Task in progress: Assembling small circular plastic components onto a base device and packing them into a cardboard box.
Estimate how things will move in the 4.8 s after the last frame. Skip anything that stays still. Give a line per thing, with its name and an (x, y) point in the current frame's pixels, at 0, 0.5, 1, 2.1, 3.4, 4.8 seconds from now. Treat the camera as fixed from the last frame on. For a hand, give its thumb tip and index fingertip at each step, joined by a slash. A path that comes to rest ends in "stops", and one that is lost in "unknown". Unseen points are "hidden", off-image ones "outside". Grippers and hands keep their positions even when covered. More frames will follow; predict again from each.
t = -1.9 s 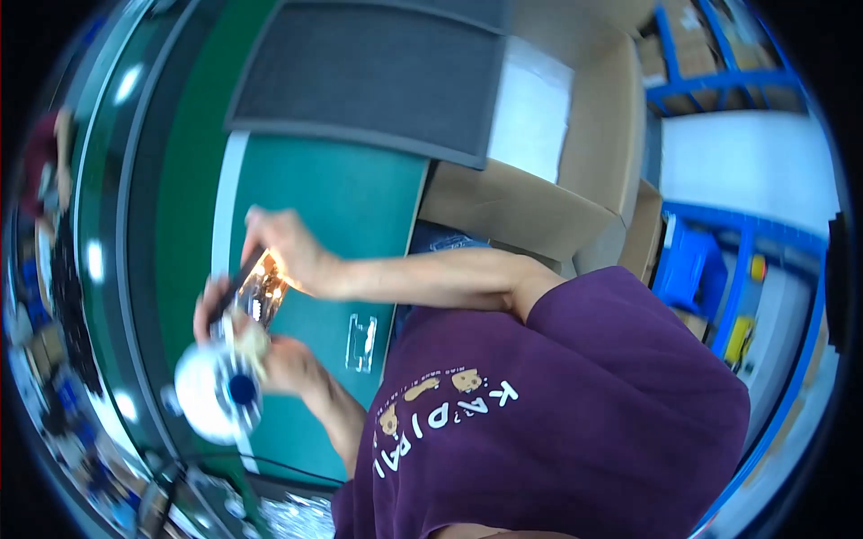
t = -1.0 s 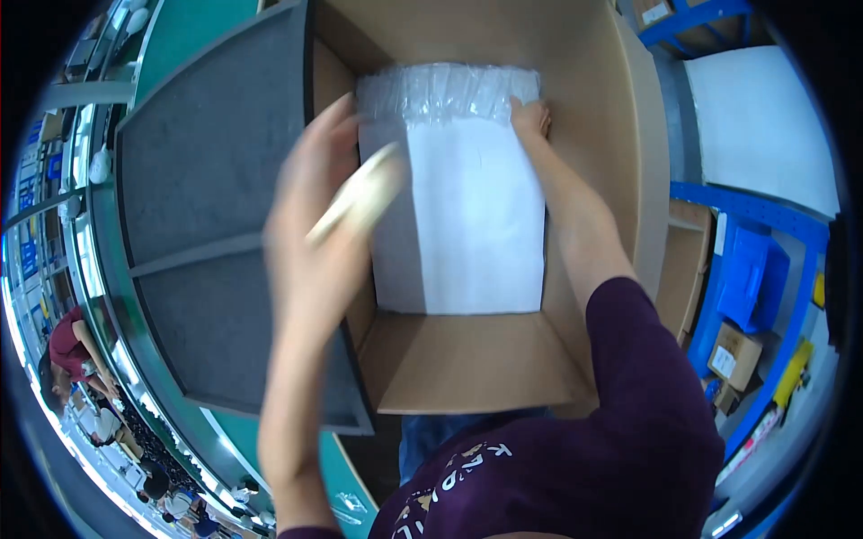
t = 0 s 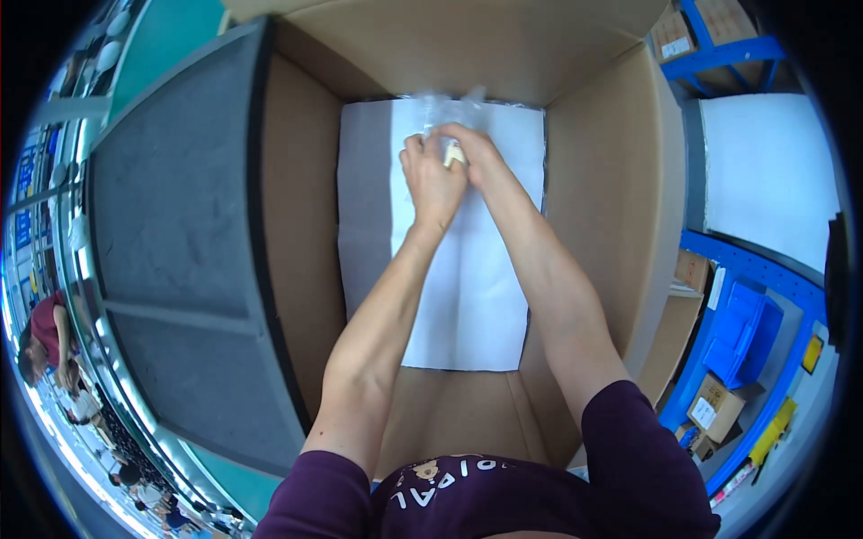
bunch of clear plastic bags: (449, 119) (242, 472) (264, 510) (275, 508) outside (290, 526)
left hand: (457, 153)/(437, 133) (295, 531)/(218, 488) (278, 538)/(268, 514) (252, 524)/(250, 519) outside (286, 526)/(274, 524)
right hand: (437, 125)/(439, 128) (248, 484)/(232, 454) (248, 509)/(247, 499) (252, 494)/(237, 471) outside outside

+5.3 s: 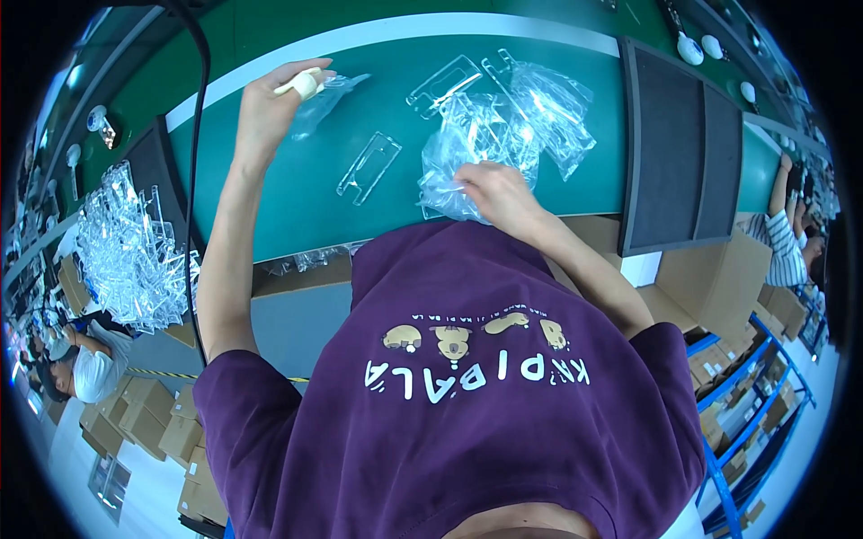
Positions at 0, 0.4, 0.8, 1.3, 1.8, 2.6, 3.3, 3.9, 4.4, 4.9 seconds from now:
bunch of clear plastic bags: (483, 146) (452, 156) (423, 219) (424, 159) (422, 147) (502, 140) (538, 164) (428, 139) (418, 148) (361, 214)
left hand: (315, 78)/(323, 61) (328, 111)/(322, 71) (445, 177)/(455, 145) (436, 120)/(429, 97) (445, 104)/(447, 82) (515, 116)/(497, 102) (532, 178)/(538, 160) (393, 88)/(387, 67) (357, 72)/(372, 83) (371, 172)/(358, 113)
right hand: (468, 185)/(459, 175) (460, 142)/(457, 139) (533, 115)/(529, 99) (571, 88)/(572, 79) (580, 108)/(582, 100) (566, 115)/(568, 114) (575, 144)/(574, 135) (603, 150)/(609, 152) (489, 141)/(477, 145) (533, 138)/(550, 134)

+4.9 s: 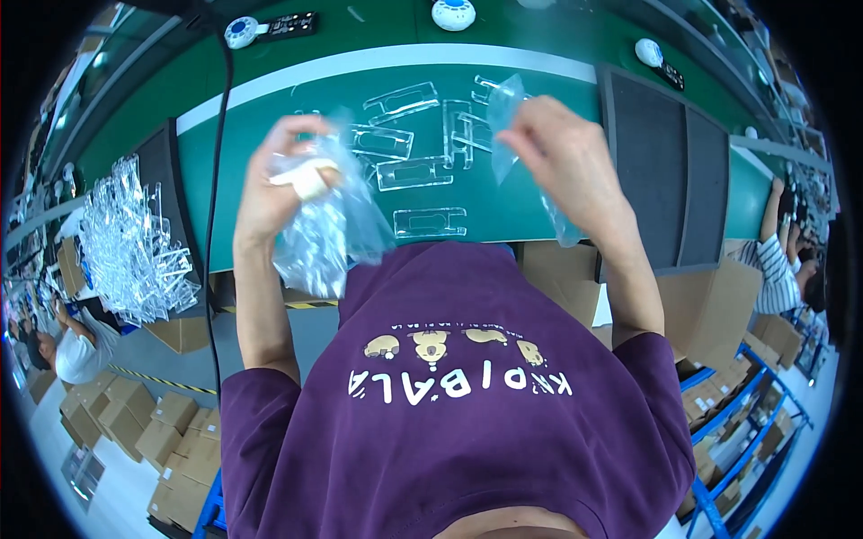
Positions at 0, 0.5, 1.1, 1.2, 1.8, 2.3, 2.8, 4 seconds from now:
bunch of clear plastic bags: (328, 216) (282, 321) hidden hidden hidden hidden hidden hidden
round-headed device with circuit board handle: (270, 28) (242, 40) (215, 53) (214, 52) (210, 83) (263, 56) (283, 82) (190, 82)
round-headed device with circuit board handle: hidden outside outside outside outside outside outside (329, 10)
left hand: (339, 177)/(334, 126) (290, 296)/(289, 290) (281, 263)/(287, 245) (250, 224)/(250, 207) (176, 87)/(200, 79) (219, 54)/(247, 42) (284, 64)/(304, 54) (192, 67)/(168, 80)
right hand: (487, 149)/(505, 146) (385, 127)/(364, 104) (254, 58)/(243, 35) (237, 62)/(229, 40) (238, 84)/(219, 65) (295, 77)/(286, 28) (320, 107)/(313, 56) (351, 13)/outside

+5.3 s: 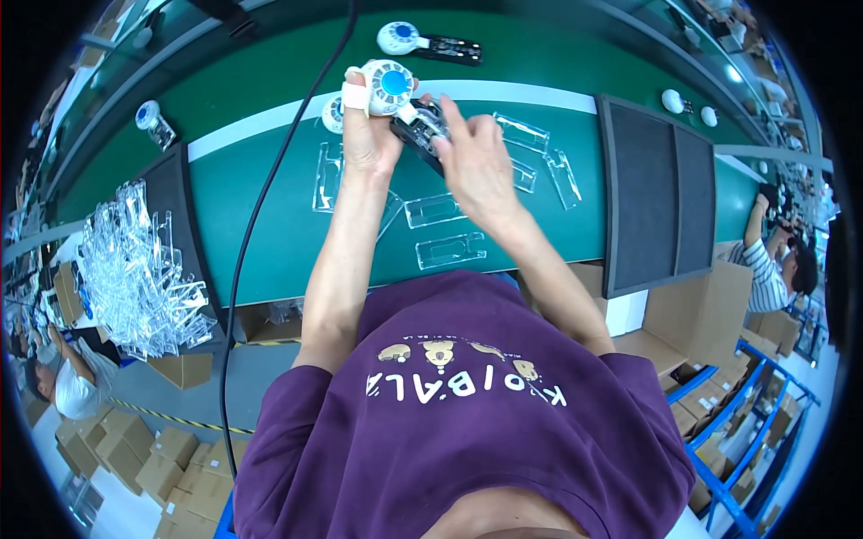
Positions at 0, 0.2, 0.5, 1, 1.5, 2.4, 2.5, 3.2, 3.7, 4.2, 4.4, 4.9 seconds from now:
round-headed device with circuit board handle: (405, 110) (429, 102) (438, 110) (464, 85) (315, 30) stops
round-headed device with circuit board handle: (336, 115) (336, 115) (336, 115) (336, 115) (336, 115) (336, 115) (336, 115) (336, 115) (336, 115) (389, 102) (386, 99) (389, 90)
round-headed device with circuit board handle: (427, 44) (427, 44) (427, 44) (427, 44) (321, 68) (467, 55) (467, 57) (410, 29) (223, 54) stops
clear plastic cover: (520, 132) (520, 132) (520, 132) (520, 132) (520, 132) (483, 72) (481, 79) (445, 47) (264, 47) stops
clear plastic cover: (520, 175) (520, 175) (520, 175) (520, 175) (520, 175) hidden hidden hidden (510, 153) (432, 83) (402, 100) (418, 104)
left hand: (342, 73)/(380, 67) (375, 65)/(405, 60) (426, 92)/(439, 83) (501, 88)/(487, 65) (307, 52)/(263, 65) (433, 28)/(408, 32) (437, 32)/(408, 34) (394, 19)/(387, 13) (310, 91)/(293, 105) (370, 87)/(341, 87) (372, 79)/(349, 86) (388, 80)/(384, 75)
right hand: (443, 144)/(452, 104) (438, 153)/(455, 104) (454, 161)/(475, 107) (522, 76)/(491, 90) (519, 86)/(524, 77) (463, 101)/(482, 59) (467, 110)/(487, 67) (474, 51)/(456, 67) (507, 176)/(517, 146) (439, 105)/(442, 77) (406, 114)/(402, 80) (419, 122)/(418, 77)

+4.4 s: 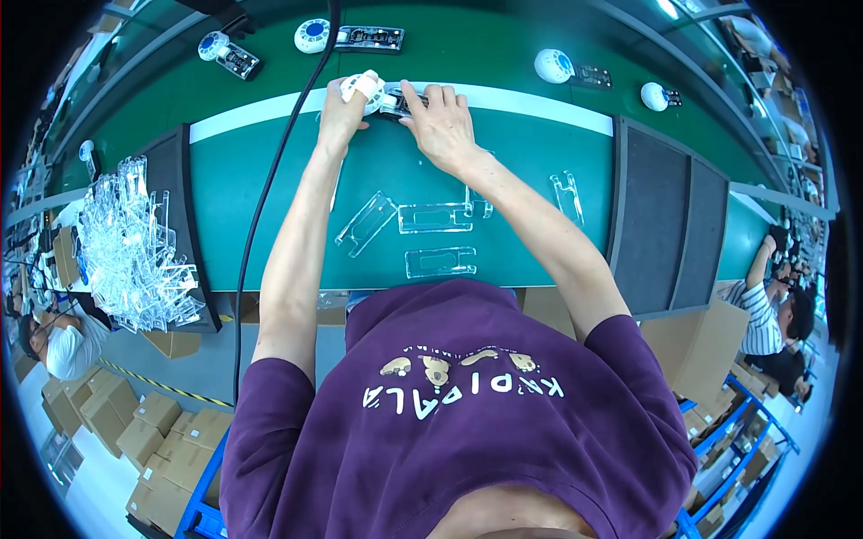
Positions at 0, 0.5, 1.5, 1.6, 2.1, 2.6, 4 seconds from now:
round-headed device with circuit board handle: (388, 100) (389, 93) (351, 12) (298, 19) stops
round-headed device with circuit board handle: (570, 69) (570, 69) (570, 69) (570, 69) (490, 50) (474, 85) (336, 17)
round-headed device with circuit board handle: (659, 97) (659, 97) (659, 97) (659, 97) (659, 97) (659, 97) (506, 33)
clear plastic cover: (405, 102) (419, 110) (360, 34) (350, 34) (302, 36) stops
clear plastic cover: (568, 198) (568, 198) (563, 190) (563, 195) (556, 111) (490, 107) (340, 34)
clear plastic cover: (436, 217) (436, 217) (436, 217) (436, 217) (436, 217) (436, 217) (521, 189)
left hand: (377, 77)/(354, 80) (390, 81)/(390, 73) (377, 14)/(351, 14) (402, 27)/(367, 23) (463, 24)/(431, 20) (460, 57)/(427, 46) (489, 41)/(449, 29)
right hand: (409, 116)/(408, 80) (420, 127)/(423, 80) (550, 203)/(576, 180) (548, 213)/(573, 189) (545, 134)/(566, 101) (481, 130)/(502, 88) (533, 201)/(520, 172)

